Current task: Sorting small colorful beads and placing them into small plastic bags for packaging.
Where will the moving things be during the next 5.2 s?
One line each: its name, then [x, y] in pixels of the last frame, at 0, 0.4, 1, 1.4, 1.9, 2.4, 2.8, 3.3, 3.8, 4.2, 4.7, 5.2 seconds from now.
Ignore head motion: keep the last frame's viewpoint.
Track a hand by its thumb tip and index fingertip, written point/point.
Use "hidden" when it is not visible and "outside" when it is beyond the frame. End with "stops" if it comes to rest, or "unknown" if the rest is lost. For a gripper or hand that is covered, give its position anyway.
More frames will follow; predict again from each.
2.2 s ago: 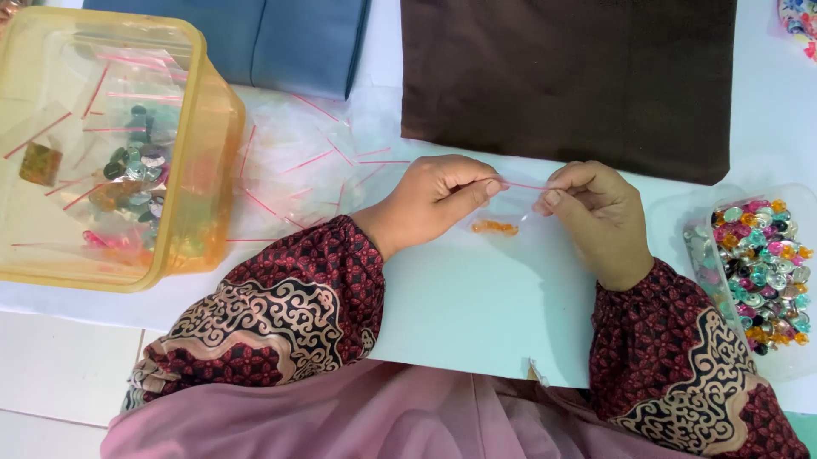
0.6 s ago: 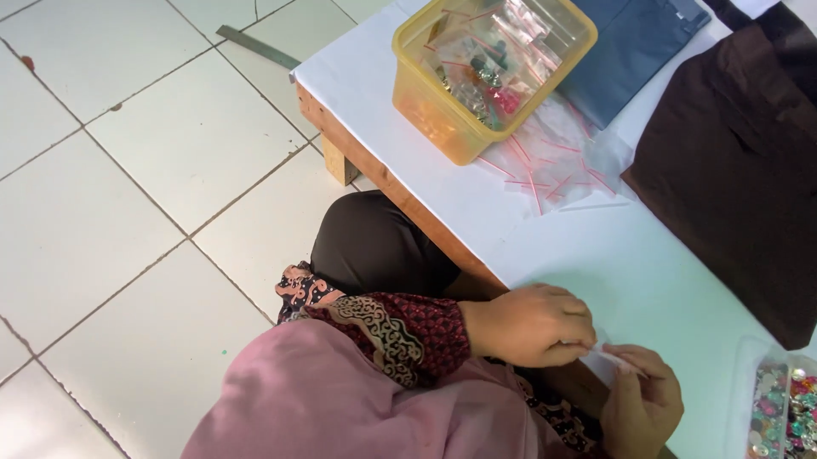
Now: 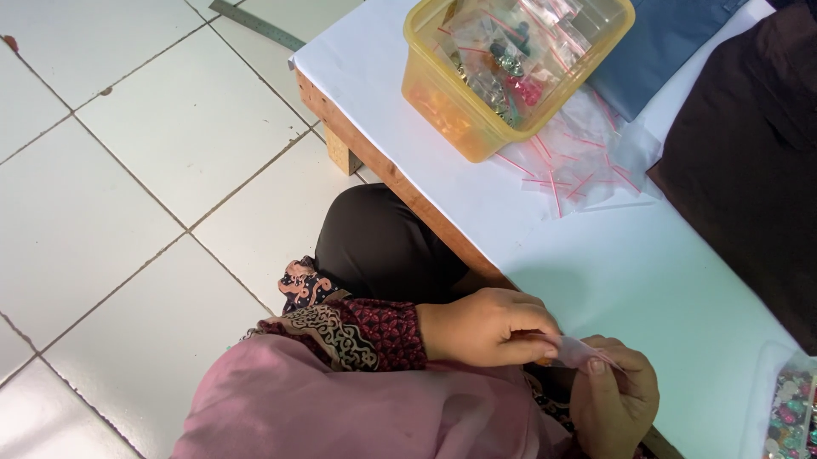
small zip bag of orange beads: [577, 353] [585, 264] [536, 31] [510, 40] [510, 40] [510, 40] [510, 40] [510, 40] hidden hidden hidden hidden
left hand: [551, 353]/[555, 348] [549, 240]/[554, 240] [486, 49]/[517, 46] [542, 288]/[552, 263] [569, 385]/[576, 366] [614, 439]/[620, 419] outside outside outside outside outside outside
right hand: [595, 363]/[595, 359] [609, 256]/[610, 251] [566, 79]/[559, 64] [550, 251]/[549, 242] [591, 355]/[591, 323] [650, 412]/[645, 391] outside/[743, 447] outside outside outside outside outside/[812, 412]

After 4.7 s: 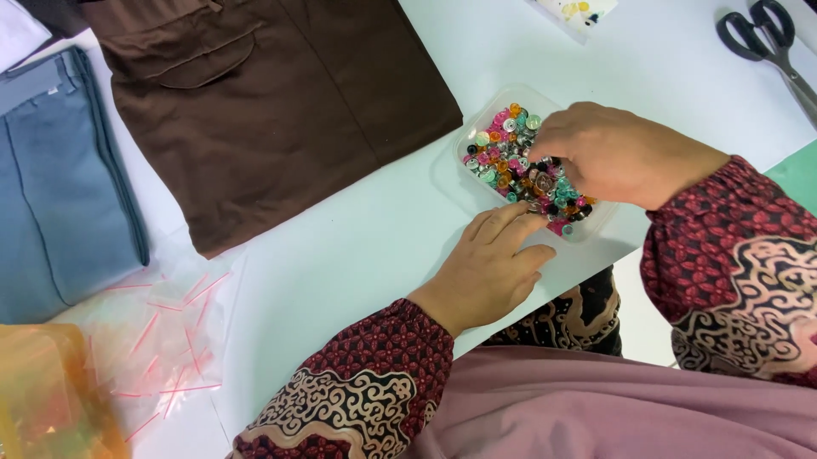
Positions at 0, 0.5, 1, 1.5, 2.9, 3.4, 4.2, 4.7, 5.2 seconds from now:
right hand: [571, 153]/[534, 156] [534, 159]/[506, 163] [613, 201]/[581, 218] [569, 153]/[529, 154] [536, 196]/[529, 193] [568, 168]/[563, 162] [589, 171]/[578, 171] [558, 163]/[554, 152] [503, 180]/[490, 146]

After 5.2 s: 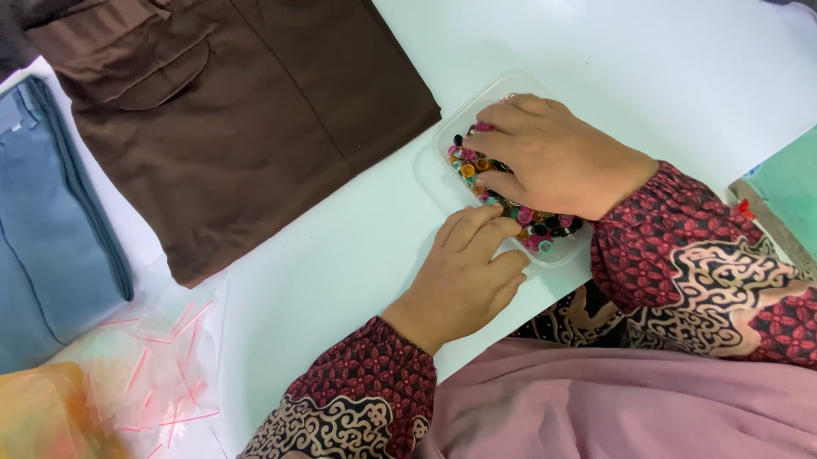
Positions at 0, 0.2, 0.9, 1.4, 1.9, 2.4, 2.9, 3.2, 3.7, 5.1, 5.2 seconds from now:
left hand: [521, 269]/[516, 265] [521, 271]/[514, 265] [518, 267]/[513, 261] [518, 269]/[513, 263] [519, 268]/[515, 260] [514, 260]/[514, 260] [513, 261]/[512, 262] [513, 261]/[509, 267] [349, 198]/[357, 195] [358, 314]/[354, 287] [373, 318]/[368, 294]
right hand: [482, 181]/[466, 143] [513, 192]/[495, 184] [520, 140]/[481, 137] [536, 148]/[490, 160] [518, 160]/[515, 166] [522, 147]/[506, 149] [539, 137]/[548, 162] [526, 140]/[516, 151] [401, 259]/[388, 252] [364, 313]/[349, 310] [374, 324]/[359, 322]

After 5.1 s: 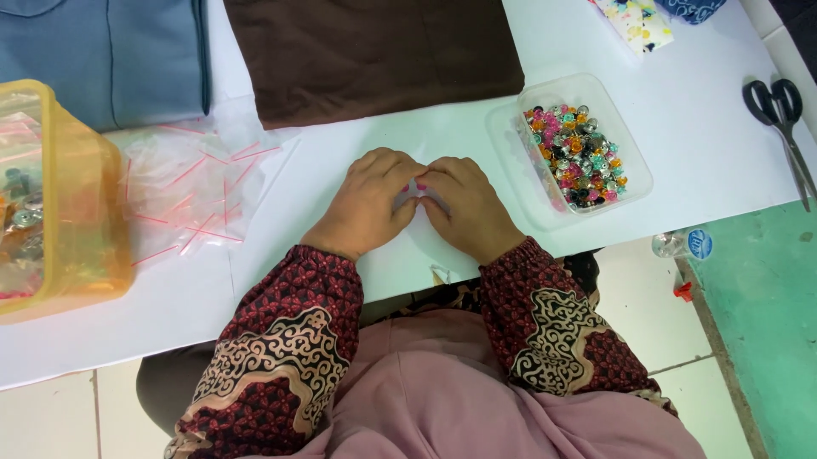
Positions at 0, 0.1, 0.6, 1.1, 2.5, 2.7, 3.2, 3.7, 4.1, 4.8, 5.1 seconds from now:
pink bead: hidden hidden hidden hidden hidden hidden hidden hidden [394, 150] [405, 173] [404, 186]
pink bead: hidden hidden hidden hidden hidden hidden hidden [530, 122] [419, 148] [415, 172] [417, 178]
left hand: [413, 199]/[423, 173] [426, 204]/[437, 178] [542, 155]/[555, 129] [544, 153]/[550, 114] [524, 135]/[545, 120] [527, 136]/[544, 126] [530, 143]/[546, 130] [512, 120]/[515, 108] [395, 155]/[393, 145] [393, 177]/[397, 171] [401, 194]/[403, 176]
right hand: [423, 195]/[417, 184] [434, 201]/[428, 190] [565, 131]/[554, 120] [541, 137]/[539, 123] [551, 136]/[540, 131] [577, 122]/[572, 121] [559, 137]/[545, 144] [525, 124]/[512, 119] [415, 150]/[401, 143] [426, 186]/[404, 160] [425, 185]/[405, 167]

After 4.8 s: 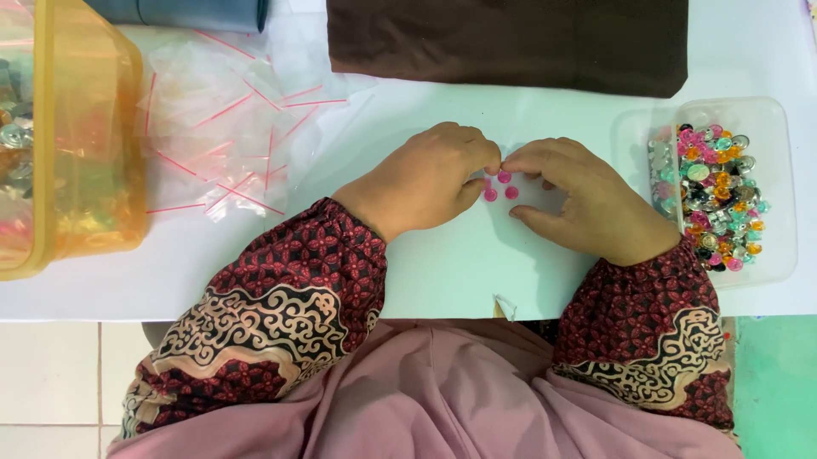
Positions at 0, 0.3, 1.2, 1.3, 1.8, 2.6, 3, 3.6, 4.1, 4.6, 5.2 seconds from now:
pink bead: [490, 172] [484, 186] hidden hidden hidden hidden [484, 189] stops
pink bead: hidden hidden hidden hidden hidden [574, 166] [480, 157] [478, 169] stops
pink bead: hidden hidden hidden hidden hidden [588, 165] [514, 155] [494, 169] stops
left hand: [479, 180]/[486, 174] [482, 202]/[491, 181] [710, 195]/[712, 198] [722, 173]/[716, 174] [701, 140]/[682, 158] [571, 176]/[585, 169] [482, 162]/[483, 156] [461, 169]/[472, 164] [469, 164]/[496, 164] [563, 218]/[585, 226] [699, 223]/[711, 213]
right hand: [518, 205]/[503, 168] [515, 200]/[499, 173] [761, 164]/[729, 150] [726, 160]/[716, 146] [705, 158]/[702, 153] [592, 183]/[610, 160] [520, 161]/[509, 156] [515, 162]/[490, 162] [532, 168]/[511, 176] [781, 224]/[761, 206] [729, 225]/[724, 217]

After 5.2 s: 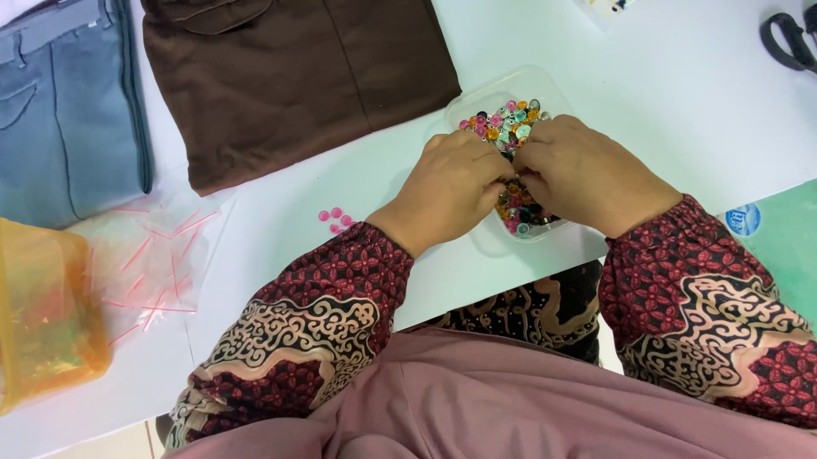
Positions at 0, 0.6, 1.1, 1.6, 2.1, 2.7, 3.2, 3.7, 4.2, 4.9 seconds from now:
pink bead: hidden hidden [502, 184] [357, 218] [306, 247] [307, 243] [309, 241] stops
pink bead: hidden hidden hidden [415, 221] [357, 214] [346, 219] stops
left hand: [498, 185]/[503, 172] [510, 173]/[518, 157] [504, 187]/[509, 169] [362, 218]/[357, 217] [310, 249]/[302, 245] [315, 247]/[312, 229] [320, 249]/[316, 238] [452, 247]/[456, 240] [510, 196]/[519, 207] [524, 191]/[521, 197]
right hand: [525, 175]/[526, 170] [540, 175]/[530, 166] [530, 187]/[532, 177] [412, 229]/[401, 223] [347, 220]/[345, 218] [344, 218]/[328, 222] [354, 255]/[347, 258] [540, 205]/[539, 206] [545, 207]/[566, 226] [560, 202]/[612, 219]

